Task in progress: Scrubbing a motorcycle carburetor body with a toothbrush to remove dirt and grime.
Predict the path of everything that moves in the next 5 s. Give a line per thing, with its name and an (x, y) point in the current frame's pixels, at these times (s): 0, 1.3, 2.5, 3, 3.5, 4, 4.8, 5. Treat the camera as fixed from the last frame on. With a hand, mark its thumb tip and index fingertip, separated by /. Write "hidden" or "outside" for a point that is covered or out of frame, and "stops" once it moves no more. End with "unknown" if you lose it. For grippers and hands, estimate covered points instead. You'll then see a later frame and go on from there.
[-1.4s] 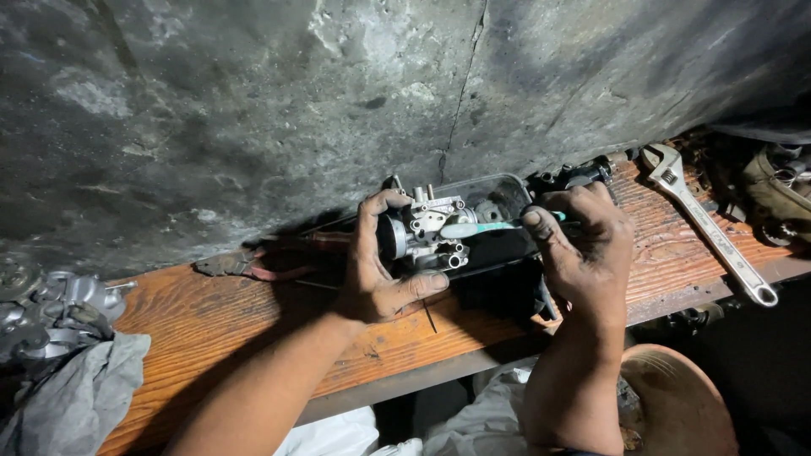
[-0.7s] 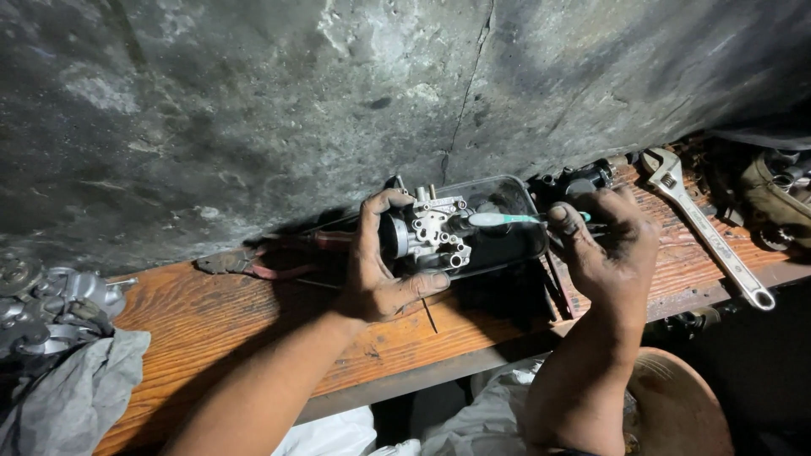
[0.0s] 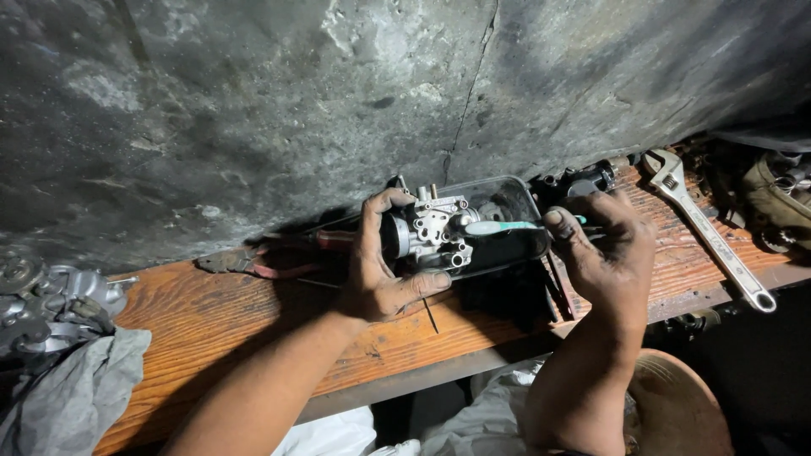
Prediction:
silver metal carburetor body: (430, 233) (414, 219) (417, 220) (418, 222) (402, 219) (413, 224) stops
green and white toothbrush: (526, 225) (523, 238) (528, 228) (511, 229) (550, 217) (517, 224) stops
left hand: (451, 286)/(409, 204) (409, 259)/(376, 187) (413, 256)/(379, 184) (415, 256)/(380, 187) (368, 237)/(362, 176) (406, 242)/(367, 181) (408, 246)/(378, 184) (411, 245)/(378, 182)
right hand: (547, 211)/(560, 213) (501, 238)/(517, 229) (553, 217)/(569, 226) (539, 224)/(548, 219) (576, 211)/(598, 209) (544, 218)/(561, 213) (552, 227)/(568, 220) (547, 223)/(560, 215)

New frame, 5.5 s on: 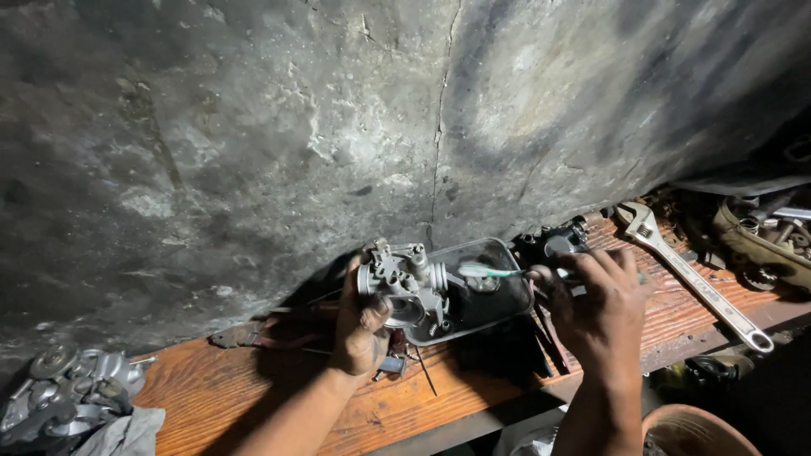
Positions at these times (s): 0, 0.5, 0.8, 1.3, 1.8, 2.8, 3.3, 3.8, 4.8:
silver metal carburetor body: (403, 286) (410, 280) (407, 275) (408, 274) (411, 271) (412, 268) (406, 265) (406, 268) (418, 284)
green and white toothbrush: (520, 272) (513, 276) (516, 275) (499, 275) (519, 265) (503, 279) (492, 281) (477, 287) (489, 362)
left hand: (386, 306)/(363, 253) (384, 303)/(370, 254) (372, 282)/(387, 252) (355, 278)/(418, 281) (368, 278)/(436, 298) (373, 277)/(438, 279) (362, 272)/(436, 280) (396, 309)/(401, 321) (423, 319)/(391, 235)
right hand: (546, 280)/(555, 264) (531, 277)/(546, 268) (541, 270)/(552, 260) (524, 265)/(535, 265) (547, 257)/(551, 256) (524, 271)/(536, 267) (513, 272)/(524, 276) (436, 314)/(451, 276) (456, 312)/(451, 290)

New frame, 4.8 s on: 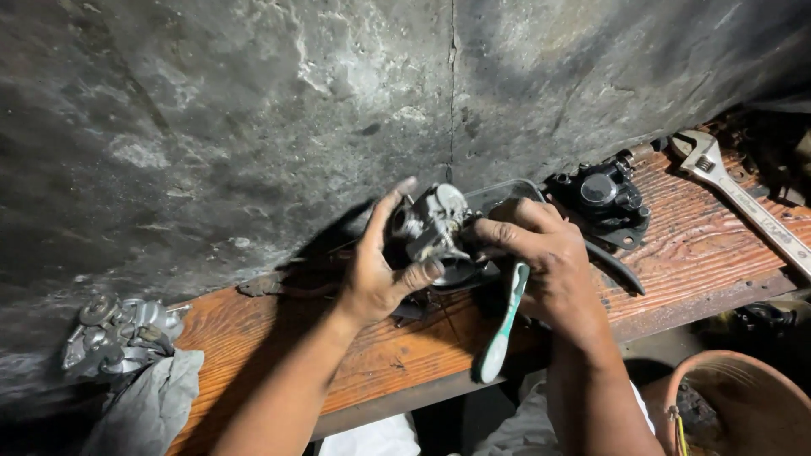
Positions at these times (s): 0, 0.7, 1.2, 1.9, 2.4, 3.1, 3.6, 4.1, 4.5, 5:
silver metal carburetor body: (433, 229) (395, 215) (401, 224) (417, 233) (410, 228) (408, 226) (417, 231) (412, 230) (406, 226) (410, 239)
green and white toothbrush: (511, 310) (539, 203) (487, 259) (501, 250) (524, 240) (530, 235) (507, 242) (499, 250) (515, 236) (522, 234)
left hand: (439, 266)/(405, 177) (417, 259)/(359, 194) (417, 266)/(368, 207) (430, 266)/(390, 217) (428, 265)/(383, 211) (429, 263)/(376, 214) (437, 267)/(387, 217) (437, 267)/(381, 217) (435, 263)/(376, 213) (433, 267)/(372, 224)
right hand: (476, 258)/(470, 235) (552, 236)/(577, 198) (498, 257)/(518, 257) (512, 254)/(524, 235) (541, 246)/(563, 225) (548, 234)/(566, 217) (521, 242)/(531, 231) (524, 257)/(523, 236) (530, 234)/(540, 220) (542, 228)/(547, 236)

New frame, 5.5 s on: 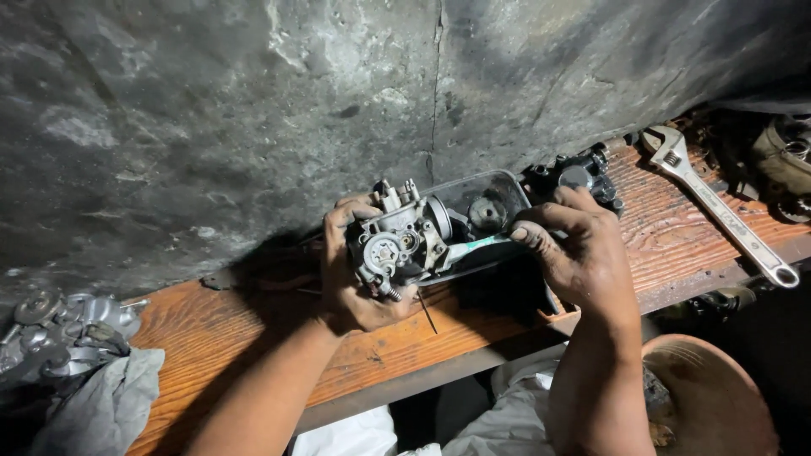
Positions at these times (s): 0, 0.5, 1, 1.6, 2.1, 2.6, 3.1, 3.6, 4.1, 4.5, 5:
silver metal carburetor body: (398, 239) (390, 238) (365, 227) (348, 219) (356, 218) (359, 212) (367, 216) (376, 229) (371, 227) (383, 232) (376, 228)
green and white toothbrush: (492, 241) (485, 242) (493, 224) (483, 220) (480, 223) (460, 238) (470, 231) (467, 243) (469, 249) (484, 248) (478, 249)
left hand: (420, 271)/(366, 212) (404, 289)/(360, 205) (373, 262)/(346, 189) (370, 247)/(339, 190) (362, 254)/(320, 182) (378, 243)/(331, 186) (402, 244)/(336, 192) (407, 255)/(349, 199) (403, 246)/(344, 195) (417, 248)/(372, 218) (406, 249)/(346, 200)
right hand: (515, 227)/(519, 228) (514, 231)/(515, 233) (521, 216)/(521, 222) (505, 211)/(510, 219) (500, 219)/(513, 215) (469, 254)/(479, 237) (504, 254)/(507, 225) (487, 263)/(489, 237) (494, 269)/(499, 240) (503, 245)/(513, 224) (504, 258)/(508, 226)

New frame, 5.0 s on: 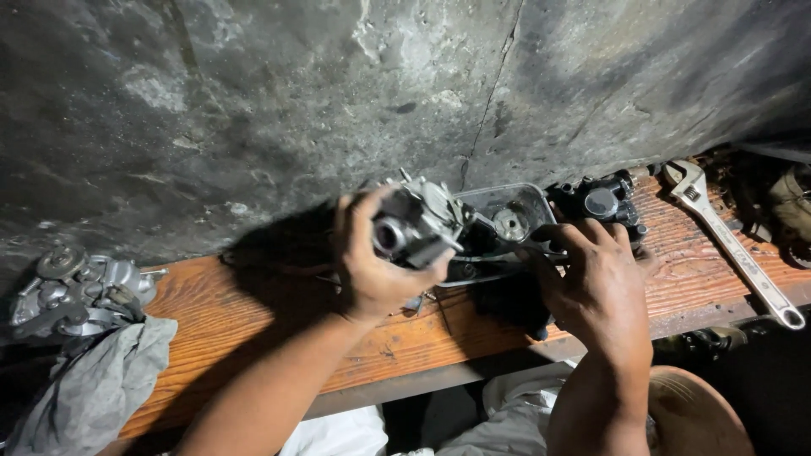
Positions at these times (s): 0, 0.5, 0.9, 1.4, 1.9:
silver metal carburetor body: (418, 223) (399, 202) (402, 208) (412, 210) (424, 219)
left hand: (445, 248)/(394, 193) (412, 227)/(366, 176) (411, 239)/(376, 180) (420, 243)/(382, 185) (439, 251)/(395, 194)
right hand: (532, 268)/(539, 237) (522, 257)/(536, 240) (530, 268)/(543, 245) (564, 280)/(588, 288) (527, 314)/(537, 299)

